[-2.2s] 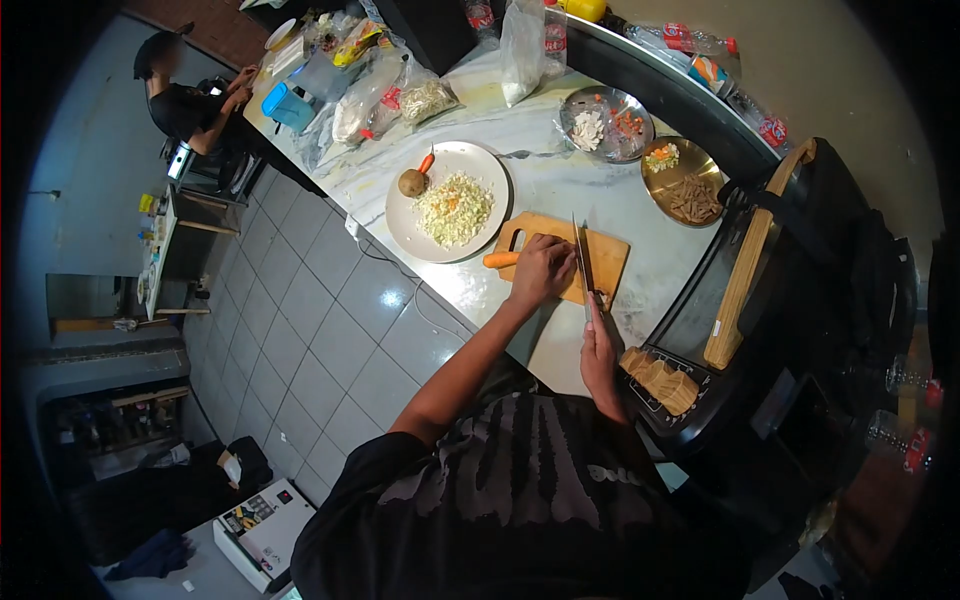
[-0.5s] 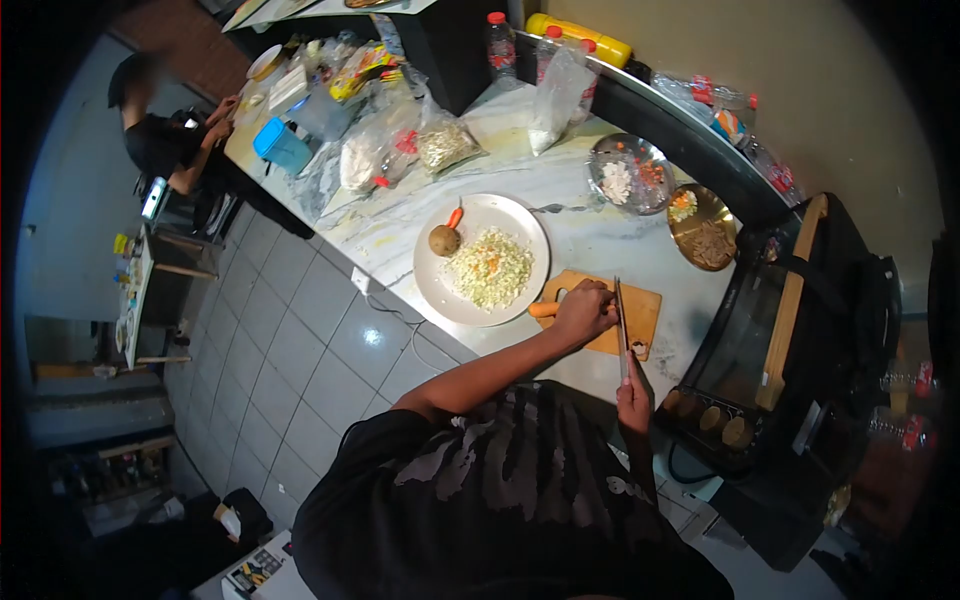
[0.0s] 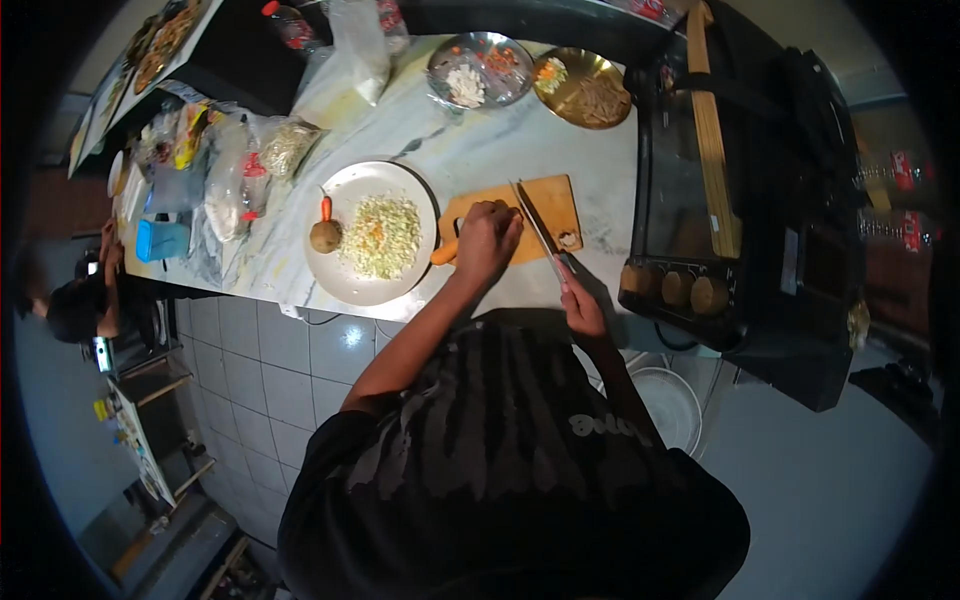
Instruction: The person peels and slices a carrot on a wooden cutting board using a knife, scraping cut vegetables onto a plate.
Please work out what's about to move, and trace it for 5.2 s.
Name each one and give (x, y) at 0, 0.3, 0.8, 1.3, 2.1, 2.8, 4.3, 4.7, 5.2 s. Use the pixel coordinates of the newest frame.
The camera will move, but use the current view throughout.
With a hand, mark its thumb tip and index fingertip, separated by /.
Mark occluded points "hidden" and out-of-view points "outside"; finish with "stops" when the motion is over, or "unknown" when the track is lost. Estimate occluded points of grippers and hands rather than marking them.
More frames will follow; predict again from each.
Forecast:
left hand: (520, 216)/(513, 214) (515, 221)/(511, 214) (515, 221)/(514, 214) (517, 222)/(513, 215) (517, 221)/(514, 213) (507, 221)/(503, 214) (513, 203)/(510, 194) stops

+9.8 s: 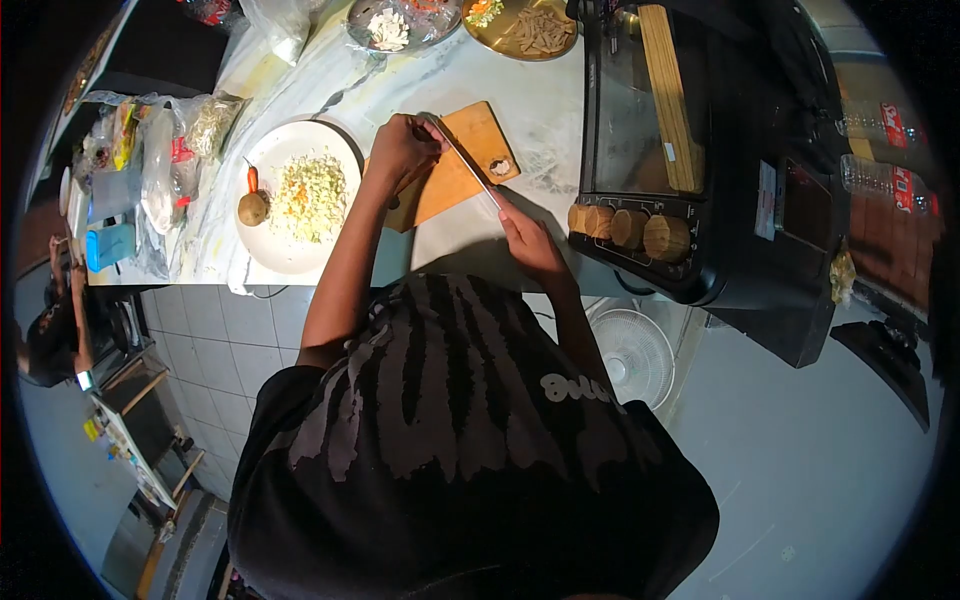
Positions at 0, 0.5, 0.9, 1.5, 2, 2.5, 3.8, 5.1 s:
kitchen knife: (475, 172) (477, 170) (474, 171) (477, 181) (486, 189) (504, 191) (468, 199) (479, 158)
long orange carrot: hidden hidden hidden (357, 222) (358, 222) (360, 220) hidden (380, 199)
left hand: (443, 141)/(436, 139) (444, 143)/(438, 141) (439, 144)/(432, 139) (441, 161)/(445, 141) (445, 155)/(445, 133) (438, 159)/(428, 145) (407, 150)/(401, 146) (316, 176)/(310, 153)
right hand: (503, 210)/(495, 188) (505, 207)/(496, 188) (503, 212)/(497, 185) (501, 222)/(496, 188) (513, 232)/(510, 202) (528, 231)/(523, 206) (506, 225)/(495, 202) (509, 206)/(503, 179)

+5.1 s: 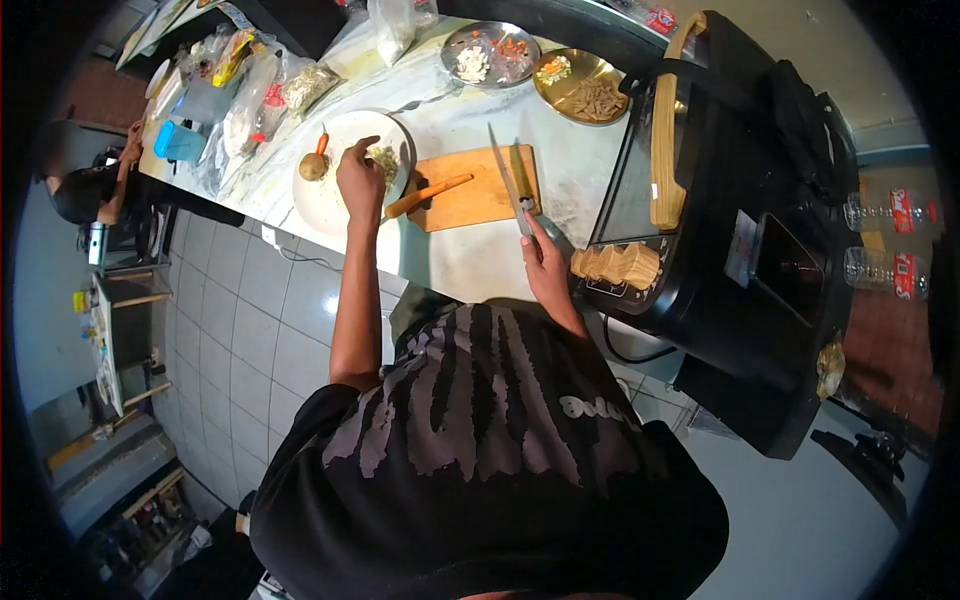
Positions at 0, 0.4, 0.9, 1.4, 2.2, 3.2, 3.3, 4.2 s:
long orange carrot: (418, 196) (407, 205) (407, 205) (406, 205) (405, 207) (405, 206) (402, 206) (392, 212)
left hand: (375, 157)/(378, 137) (475, 165)/(472, 158) (481, 167)/(476, 163) (485, 164)/(478, 161) (482, 164)/(475, 161) (480, 162)/(475, 161) (478, 162)/(472, 162) (477, 164)/(466, 162)

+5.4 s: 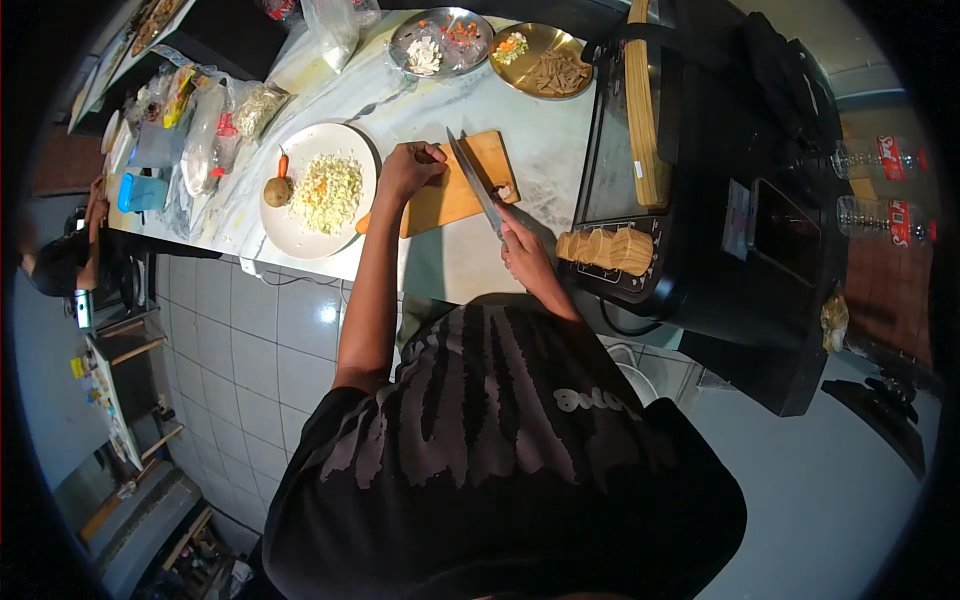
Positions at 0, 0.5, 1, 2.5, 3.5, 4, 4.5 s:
kitchen knife: (478, 187) (475, 191) (477, 191) (493, 208) (490, 212) stops
long orange carrot: (365, 223) (365, 224) (366, 223) (383, 218) hidden hidden (390, 223)
left hand: (445, 162)/(441, 159) (444, 159)/(441, 159) (445, 157)/(441, 158) (455, 164)/(446, 160) (457, 174)/(460, 148) stops
right hand: (500, 225)/(493, 206) (498, 227)/(492, 199) (502, 234)/(496, 208) (513, 251)/(506, 219) (507, 259)/(508, 223) stops

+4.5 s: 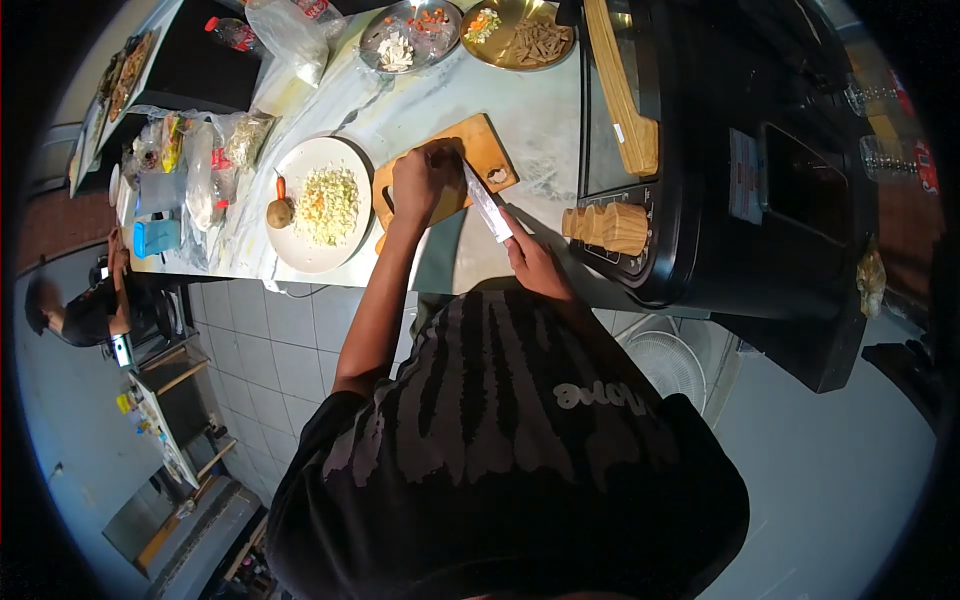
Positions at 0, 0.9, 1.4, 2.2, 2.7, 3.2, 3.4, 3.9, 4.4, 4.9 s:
kitchen knife: (487, 206) (470, 204) (367, 233) (381, 200) (482, 183) (484, 200) (492, 208) (448, 163) (342, 223) (426, 112)
left hand: (446, 159)/(449, 141) (423, 164)/(425, 147) (313, 206)/(303, 192) (308, 186)/(322, 191) (443, 180)/(440, 160) (442, 169)/(430, 165) (453, 158)/(443, 154) (356, 202)/(351, 209) (312, 210)/(309, 209) (430, 218)/(414, 192)
right hand: (507, 239)/(502, 203) (494, 234)/(482, 204) (399, 244)/(377, 218) (423, 222)/(406, 194) (509, 224)/(504, 190) (507, 232)/(501, 198) (512, 236)/(504, 202) (478, 208)/(474, 176) (380, 233)/(358, 207) (450, 143)/(443, 110)

